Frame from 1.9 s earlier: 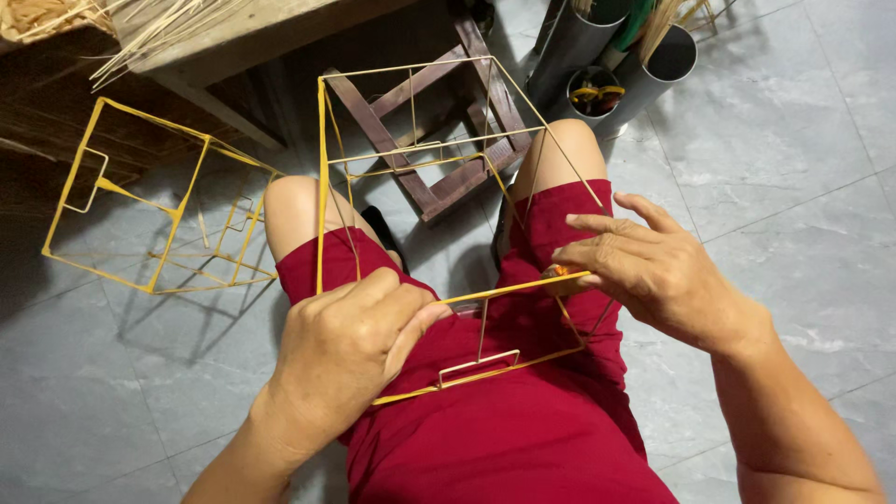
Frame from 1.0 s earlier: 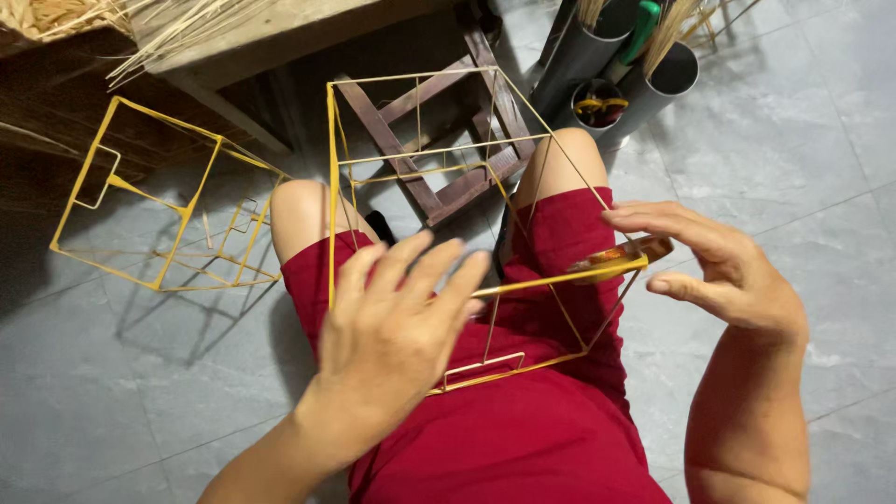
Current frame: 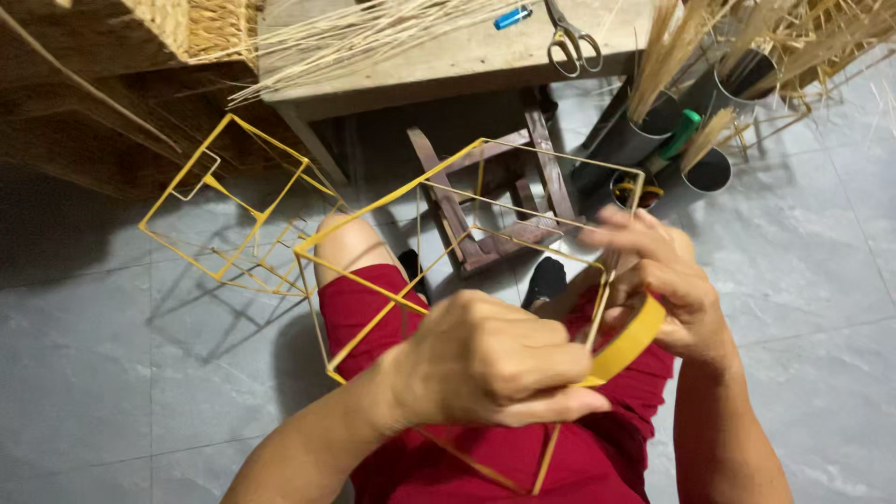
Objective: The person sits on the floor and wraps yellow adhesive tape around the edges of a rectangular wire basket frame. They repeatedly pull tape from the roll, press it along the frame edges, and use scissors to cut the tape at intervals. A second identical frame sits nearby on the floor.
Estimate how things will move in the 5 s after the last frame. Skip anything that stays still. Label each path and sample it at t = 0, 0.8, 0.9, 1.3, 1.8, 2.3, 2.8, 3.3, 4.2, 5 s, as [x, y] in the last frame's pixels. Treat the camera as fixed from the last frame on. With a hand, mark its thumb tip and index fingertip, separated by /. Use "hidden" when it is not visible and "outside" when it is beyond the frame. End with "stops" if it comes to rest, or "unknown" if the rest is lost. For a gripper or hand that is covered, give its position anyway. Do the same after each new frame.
rectangular wire basket frame with yellow taped edges: [469, 287] [484, 253] [486, 253] [478, 242] [506, 246] [515, 249] [521, 235] [505, 239] [509, 235] [516, 242]
roll of yellow adhesive tape: [616, 333] [403, 251] [398, 254] [488, 285] [778, 315] [749, 291] [652, 279] [676, 286] stops
left hand: [603, 407]/[546, 380] [345, 232]/[351, 222] [344, 247]/[350, 235] [344, 254]/[351, 243] [345, 257]/[348, 242] [342, 251]/[346, 249] [351, 252]/[356, 242] [354, 246]/[354, 246] [489, 276]/[481, 274] [530, 284]/[509, 280]
right hand: [600, 314]/[623, 302] [420, 267]/[447, 245] [416, 279]/[437, 250] [518, 336]/[506, 288] [765, 332]/[791, 325] [733, 294]/[754, 292] [692, 266]/[681, 250] [447, 271]/[448, 261] [528, 279]/[524, 233] [537, 294]/[558, 289]

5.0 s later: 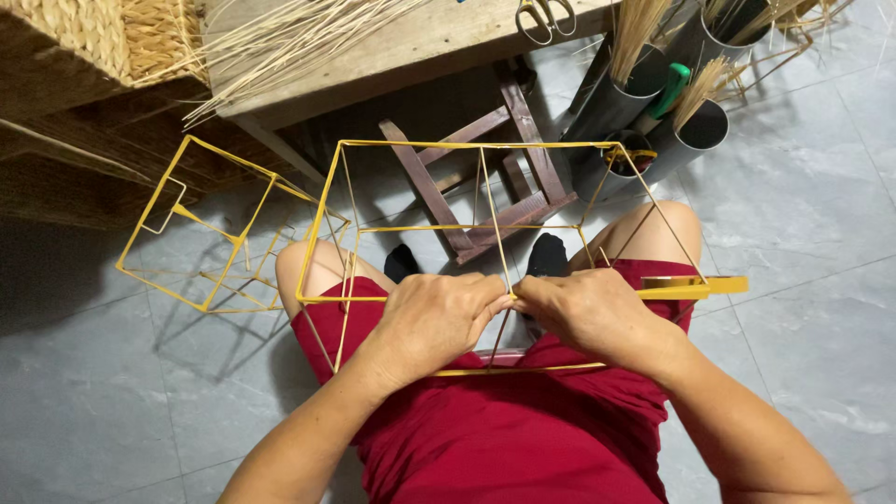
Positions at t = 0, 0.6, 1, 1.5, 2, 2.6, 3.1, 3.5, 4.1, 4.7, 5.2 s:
rectangular wire basket frame with yellow taped edges: [493, 256] [500, 249] [492, 255] [485, 249] [490, 298] [530, 325] [510, 330] [497, 289] [488, 283] [523, 271] [518, 275]
roll of yellow adhesive tape: [692, 286] [698, 278] [665, 272] [701, 326] [648, 394] [506, 367] [496, 389] [448, 369] [656, 396] [736, 331] [675, 312]
left hand: [511, 305]/[489, 300] [521, 302]/[539, 282] [651, 292]/[654, 290] [711, 353]/[689, 323] [613, 456]/[546, 436] [429, 385]/[423, 366] [418, 418]/[412, 387] [386, 356]/[389, 340] [392, 351]/[390, 339] [403, 332]/[399, 327] [403, 332]/[408, 315]
right hand: [522, 308]/[543, 301] [713, 296]/[728, 244] [691, 297]/[695, 259] [691, 342]/[695, 311] [636, 376]/[665, 360] [513, 364]/[540, 360] [497, 392]/[529, 380] [490, 404]/[488, 375] [692, 499]/[675, 420] [706, 365]/[748, 353] [693, 336]/[704, 311]

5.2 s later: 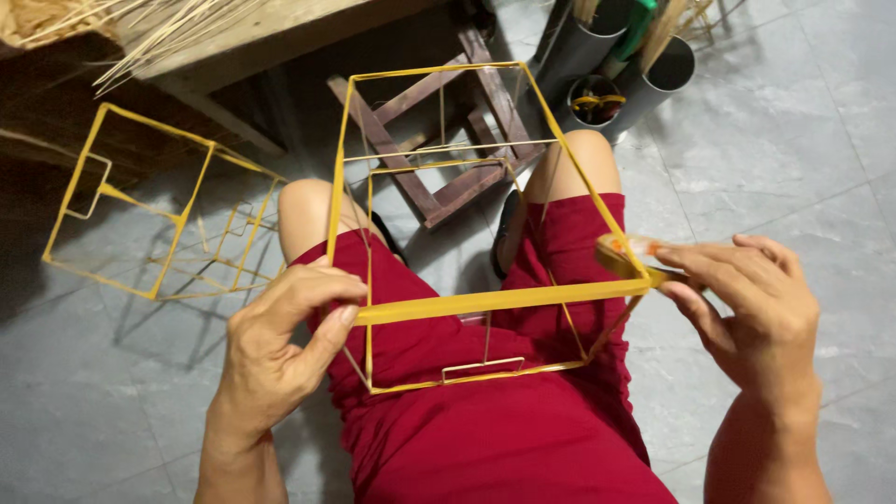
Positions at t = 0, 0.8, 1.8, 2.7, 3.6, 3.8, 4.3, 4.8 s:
roll of yellow adhesive tape: [644, 262] [611, 272] [602, 280] [625, 285] hidden hidden hidden [666, 283]
left hand: [351, 307]/[354, 289] [463, 310]/[434, 312] [500, 317]/[506, 289] [622, 301]/[587, 294] [613, 298]/[609, 281] [622, 298]/[604, 281] [626, 301]/[597, 294] [636, 296]/[635, 276]
right hand: [663, 285]/[674, 258] [480, 315]/[483, 298] [625, 288]/[618, 254] [624, 285]/[618, 253] [627, 291]/[618, 258] [625, 292]/[619, 259] [630, 289]/[621, 256] [674, 292]/[662, 249]

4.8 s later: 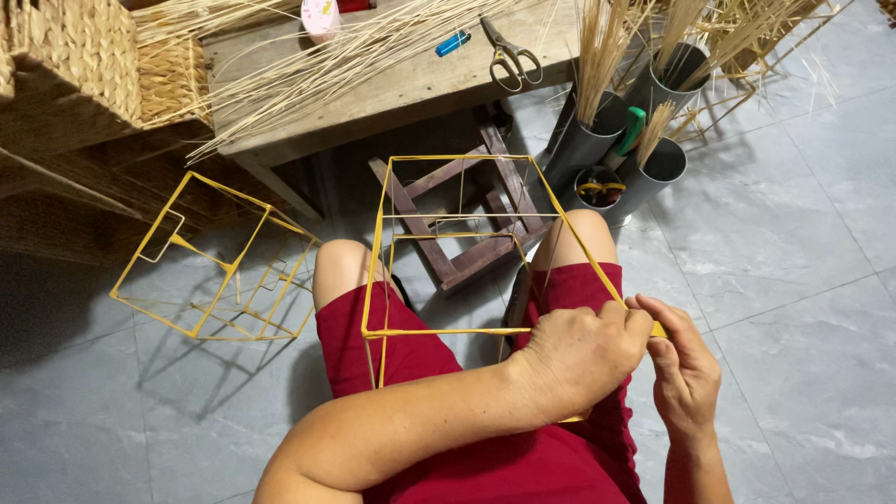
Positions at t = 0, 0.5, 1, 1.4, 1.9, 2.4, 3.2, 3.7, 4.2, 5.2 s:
rectangular wire basket frame with yellow taped edges: [483, 287] [480, 288] [481, 274] [483, 268] [487, 247] [481, 215] [456, 166] [475, 208] [497, 247] [489, 271]
roll of yellow adhesive tape: [647, 328] [631, 336] [608, 303] [610, 300] [653, 285] [656, 256] [625, 220] [658, 236] [698, 268] [720, 116]
large metal scissors with dark handles: [507, 53] [507, 53] [507, 53] [507, 53] [507, 53] [507, 53] [507, 37] [652, 207] [684, 418] [675, 312]
left hand: [622, 338]/[620, 321] [621, 323]/[607, 326] [599, 312]/[599, 295] [542, 322]/[531, 307] [627, 263]/[621, 251] [636, 294]/[615, 281] [613, 266]/[600, 257] [624, 273]/[628, 261] [636, 287]/[654, 274] [664, 173]/[687, 138]
right hand: [654, 336]/[644, 301] [647, 347]/[631, 321] [603, 334]/[610, 310] [645, 335]/[629, 302] [684, 303]/[663, 291] [609, 107]/[591, 110] [514, 44]/[514, 4] [652, 211]/[643, 206] [666, 442]/[658, 384] [636, 326]/[654, 295]

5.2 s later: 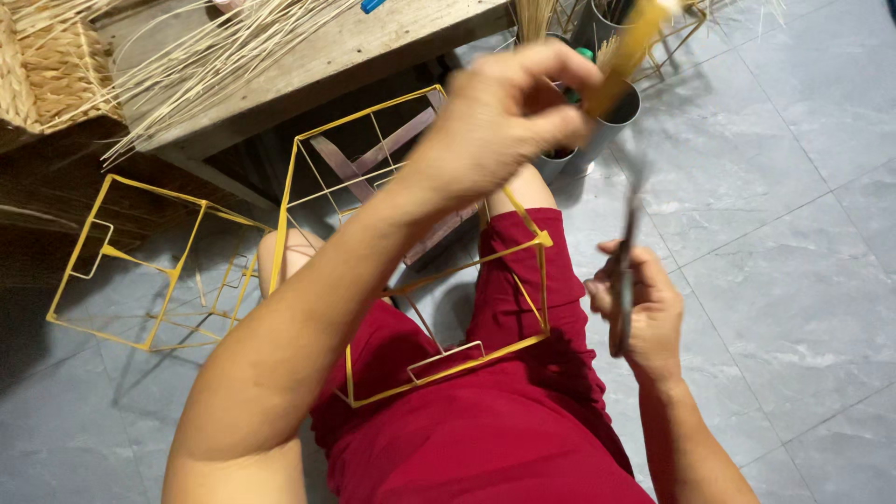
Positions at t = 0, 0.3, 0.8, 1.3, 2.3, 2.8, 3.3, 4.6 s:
rectangular wire basket frame with yellow taped edges: [413, 252] [416, 256] [390, 251] [377, 262] [423, 244] [386, 282] [389, 264] [404, 251]
roll of yellow adhesive tape: [630, 49] [393, 72] [38, 343] [206, 315] [163, 350] [452, 436] [463, 343] [565, 257]
large metal scissors with dark handles: [626, 263] [595, 236] [614, 199] [423, 286] [546, 290] [640, 351] [580, 327] [639, 248]
left hand: [582, 121]/[602, 79] [388, 174]/[384, 131] [160, 382]/[113, 378] [239, 359]/[222, 344] [207, 409]/[183, 393] outside/[395, 479] [342, 324]/[325, 311] [365, 294]/[356, 291]
right hand: [583, 284]/[600, 250] [549, 245]/[583, 206] [568, 210]/[579, 186] [467, 296]/[427, 264] [505, 310]/[508, 288] [582, 399]/[575, 343] [528, 382]/[514, 322] [587, 272]/[599, 224]

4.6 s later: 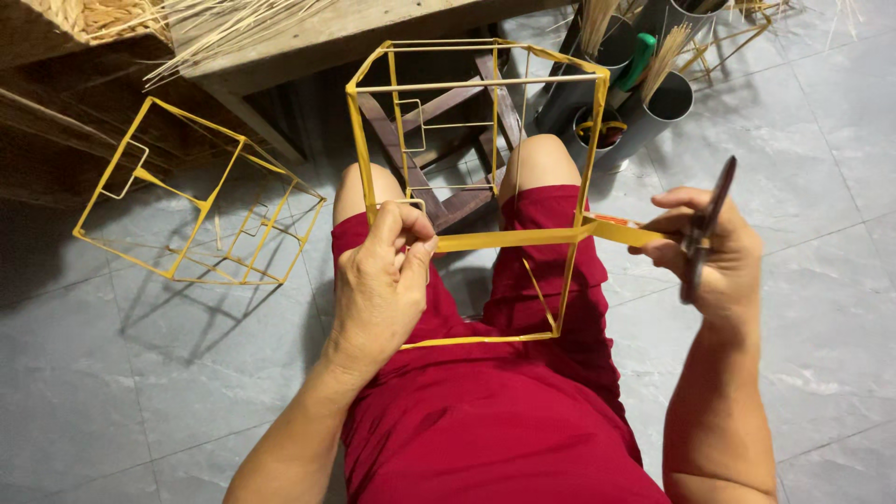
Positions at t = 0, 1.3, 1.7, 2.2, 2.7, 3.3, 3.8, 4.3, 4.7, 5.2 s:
rectangular wire basket frame with yellow taped edges: [473, 196] [475, 194] [463, 195] [463, 195] [463, 195] [463, 195] [455, 198] [444, 168] [438, 146] [446, 130]
roll of yellow adhesive tape: [626, 231] [619, 231] [635, 238] [651, 208] [653, 228] [804, 103] outside [248, 98] [295, 120] [287, 118]
large metal scissors with dark handles: [704, 231] [690, 225] [710, 225] [796, 261] [605, 332] [631, 273] [609, 219] [572, 284] [549, 253] [571, 246]
left hand: [429, 234]/[422, 228] [559, 248]/[565, 221] [598, 242]/[584, 223] [616, 207]/[620, 200] [614, 209]/[625, 199] [721, 166]/[746, 138] [234, 42]/[204, 19] [262, 136]/[266, 122] [325, 154]/[317, 141] [329, 165]/[313, 146]
right hand: [648, 248]/[668, 201] [633, 238]/[652, 198] [647, 241]/[672, 200] [693, 284]/[742, 234] [584, 366]/[576, 311] [600, 283]/[596, 265] [553, 227]/[576, 199] [537, 278]/[538, 258] [529, 245]/[534, 239] [550, 232]/[552, 214]

